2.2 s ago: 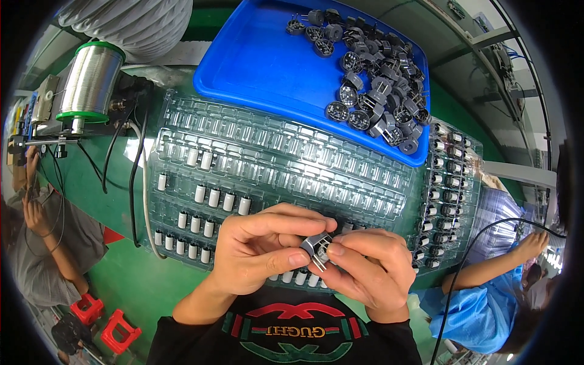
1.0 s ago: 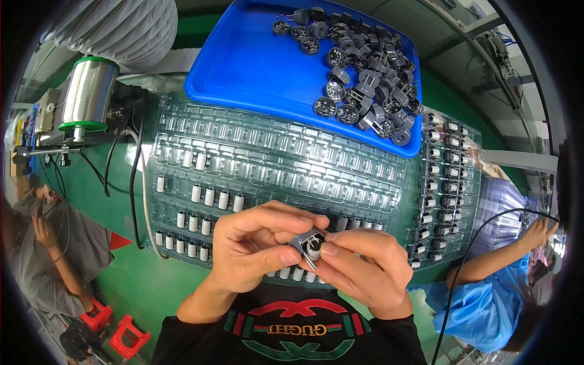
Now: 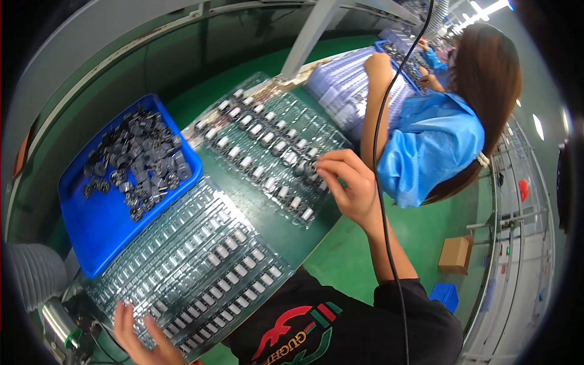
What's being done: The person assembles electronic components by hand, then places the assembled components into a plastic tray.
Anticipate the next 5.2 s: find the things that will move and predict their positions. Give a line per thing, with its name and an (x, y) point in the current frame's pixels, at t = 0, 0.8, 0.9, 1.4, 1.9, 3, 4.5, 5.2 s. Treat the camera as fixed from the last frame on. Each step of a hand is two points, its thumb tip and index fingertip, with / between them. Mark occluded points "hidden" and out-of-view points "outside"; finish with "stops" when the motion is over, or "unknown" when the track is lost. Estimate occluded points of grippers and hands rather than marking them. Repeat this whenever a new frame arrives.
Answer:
gray round plug base: hidden hidden hidden hidden hidden (105, 190) (149, 277) (148, 288)
white cylindrical component: hidden hidden hidden hidden hidden (149, 272) (157, 277) (162, 289)
left hand: (149, 315)/(130, 304) (135, 309)/(122, 300) (133, 320)/(119, 306) (137, 318)/(120, 303) (134, 313)/(121, 303) (114, 198)/(102, 180) (152, 288)/(137, 265) (156, 307)/(133, 281)
right hand: (322, 173)/(320, 166) (334, 158)/(331, 154) (331, 158)/(330, 153) (299, 188)/(300, 164) (190, 300)/(172, 294) (169, 281)/(144, 276) (166, 290)/(148, 263) (168, 289)/(150, 278)

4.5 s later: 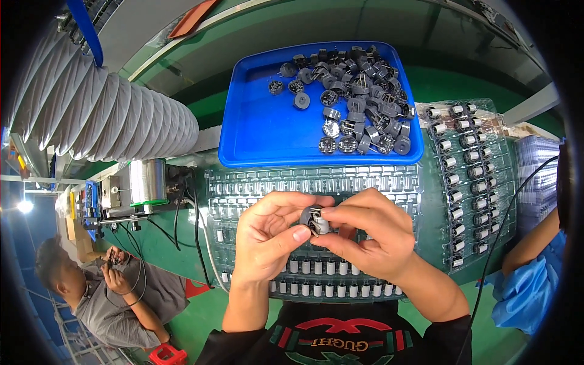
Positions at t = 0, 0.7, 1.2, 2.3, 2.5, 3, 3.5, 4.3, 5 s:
gray round plug base: (311, 218) (309, 233) (312, 237) (314, 243) (318, 243) (288, 227) (396, 237) (488, 241) hidden
white cylindrical component: (320, 225) (321, 244) (325, 246) (329, 246) (330, 244) (295, 226) (398, 242) (489, 244) hidden
left hand: (304, 229)/(307, 199) (297, 254)/(297, 216) (303, 255)/(305, 217) (308, 262)/(310, 225) (312, 261)/(312, 226) (291, 238)/(266, 210) (354, 260)/(347, 232) (300, 265)/(305, 256) (300, 67)/(298, 52)
right hand: (315, 240)/(326, 209) (322, 245)/(324, 230) (320, 252)/(325, 235) (329, 250)/(329, 233) (328, 250)/(327, 233) (314, 245)/(304, 220) (400, 255)/(405, 241) (488, 251)/(494, 241) (343, 219)/(353, 210)

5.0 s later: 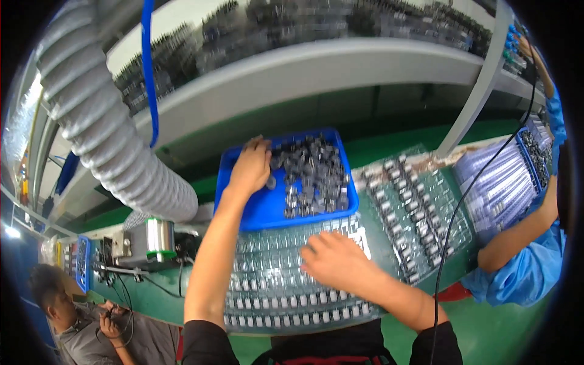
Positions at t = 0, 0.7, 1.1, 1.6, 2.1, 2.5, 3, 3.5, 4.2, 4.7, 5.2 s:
gray round plug base: hidden hidden (230, 255) (234, 274) (228, 276) (247, 277) (277, 259) (280, 262) (292, 270) (294, 271) (296, 272)
white cylindrical component: hidden hidden hidden hidden (240, 269) (272, 273) (312, 249) (305, 262) (301, 277) stops
gray round plug base: (270, 182) (267, 215) stops
left hand: (271, 158)/(269, 146) (266, 208)/(268, 197) (237, 265)/(225, 256) (231, 276)/(235, 267) (240, 270)/(230, 269) (273, 277)/(262, 262) (276, 261)/(284, 235) (268, 271)/(274, 249) (286, 286)/(283, 260) (289, 288)/(286, 262) (292, 286)/(289, 262)
right hand: (309, 262)/(315, 254) (303, 277)/(306, 267) (304, 279)/(296, 265) (302, 292)/(297, 281) (304, 291)/(299, 282) (294, 287)/(288, 268) (319, 255)/(309, 243) (302, 277)/(300, 250) (301, 286)/(298, 267) stops

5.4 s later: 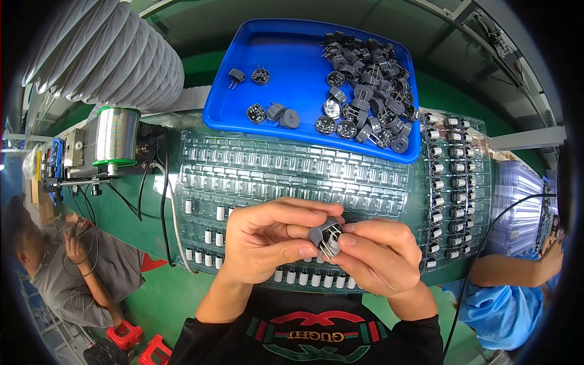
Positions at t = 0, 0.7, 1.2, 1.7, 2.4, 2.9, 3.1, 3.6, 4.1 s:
gray round plug base: (324, 235) (309, 227) (307, 205) (345, 201) (478, 128) (477, 125) (480, 130) (468, 127) (474, 127)
white cylindrical component: (333, 245) (316, 232) (314, 205) (353, 203) hidden hidden hidden hidden hidden
left hand: (311, 257)/(316, 217) (303, 248)/(301, 209) (305, 220)/(288, 192) (331, 227)/(324, 204) (280, 254)/(289, 253) (279, 251)/(288, 248) (281, 248)/(290, 246) (285, 248)/(293, 246) (286, 250)/(295, 248)
right hand: (324, 251)/(339, 234) (324, 242)/(330, 222) (326, 224)/(327, 201) (359, 208)/(360, 199) (480, 125)/(484, 128) (480, 127)/(480, 123) (484, 133)/(483, 130) (471, 131)/(471, 128) (483, 125)/(479, 120)

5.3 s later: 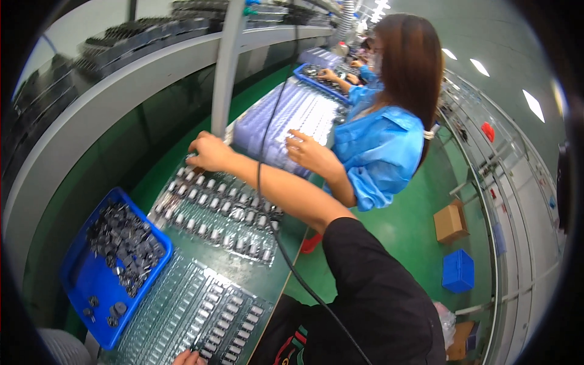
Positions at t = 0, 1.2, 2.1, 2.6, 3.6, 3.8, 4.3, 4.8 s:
gray round plug base: (112, 321) (112, 321) (112, 321) (111, 319) (108, 316) (128, 334) (125, 344) (129, 327)
left hand: (198, 358)/(194, 351) (209, 356)/(204, 351) (191, 364)/(181, 353) (126, 312)/(120, 300) (118, 320)/(106, 309) (133, 346)/(123, 332) (127, 358)/(117, 328) (133, 342)/(120, 316)
right hand: (190, 162)/(192, 152) (203, 154)/(208, 147) (185, 308)/(165, 300) (204, 356)/(178, 350) (194, 355)/(182, 354) (190, 352)/(180, 352) (164, 307)/(156, 305) (164, 303)/(158, 297)

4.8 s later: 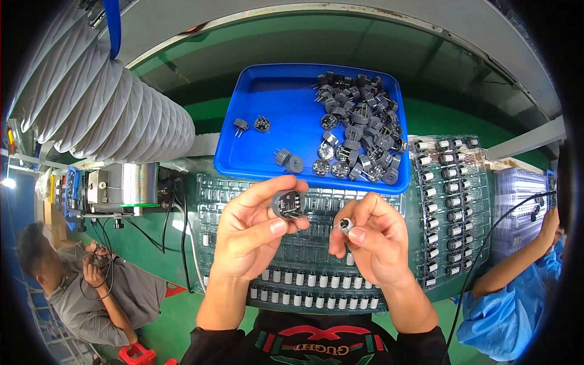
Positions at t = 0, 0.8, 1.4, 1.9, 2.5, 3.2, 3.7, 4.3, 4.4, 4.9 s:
gray round plug base: (288, 204) (314, 244) (323, 253) (331, 248) (323, 227) (315, 205) (311, 213) (314, 216) (344, 212) (477, 158)
white cylindrical component: (347, 225) (333, 260) (331, 261) (343, 252) hidden hidden (315, 216) (318, 218) (348, 212) (479, 159)
left hand: (270, 219)/(287, 179) (297, 253)/(318, 215) (312, 263)/(330, 226) (322, 270)/(332, 224) (367, 204)/(366, 181) (315, 218)/(314, 192) (307, 224)/(298, 194) (324, 226)/(314, 202) (326, 228)/(324, 209) (356, 272)/(367, 265)
right hand: (352, 230)/(352, 216) (324, 270)/(340, 244) (326, 272)/(335, 253) (331, 262)/(336, 245) (368, 200)/(365, 180) (330, 220)/(330, 211) (321, 230)/(328, 215) (324, 225)/(322, 210) (356, 217)/(358, 202) (483, 154)/(480, 152)

